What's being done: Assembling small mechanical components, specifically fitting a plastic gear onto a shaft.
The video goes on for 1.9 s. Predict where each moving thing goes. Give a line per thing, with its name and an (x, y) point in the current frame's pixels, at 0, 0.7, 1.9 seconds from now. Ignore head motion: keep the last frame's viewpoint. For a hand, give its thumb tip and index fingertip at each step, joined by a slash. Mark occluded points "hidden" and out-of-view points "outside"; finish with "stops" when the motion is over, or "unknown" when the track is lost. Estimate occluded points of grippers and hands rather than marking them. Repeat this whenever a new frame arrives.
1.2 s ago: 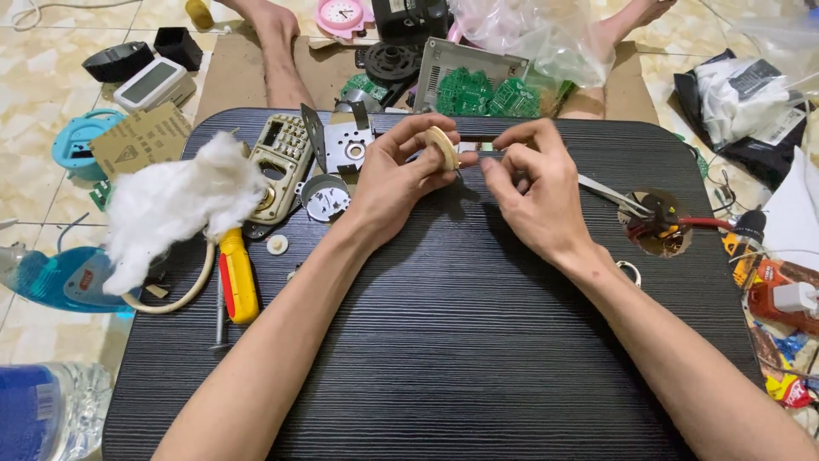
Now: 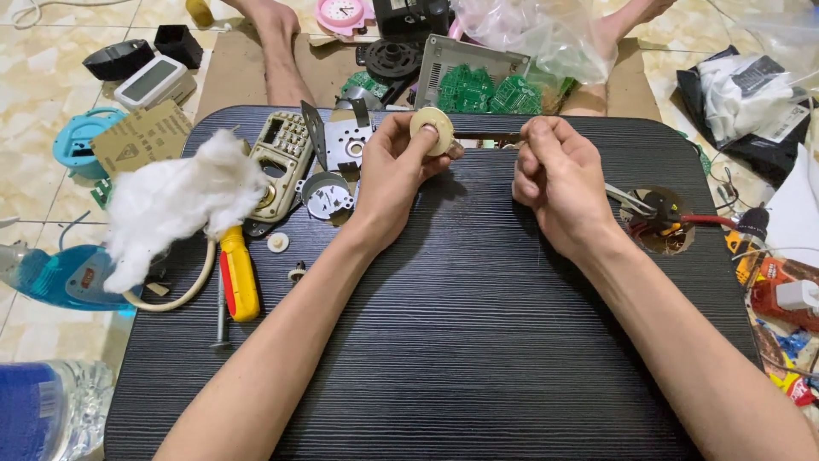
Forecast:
cream plastic gear: (431, 129) (402, 113) (401, 117)
left hand: (431, 129)/(432, 122) (401, 112)/(421, 108) (399, 117)/(434, 121)
right hand: (537, 118)/(524, 128) (454, 162)/(443, 161) (442, 211)/(432, 193)

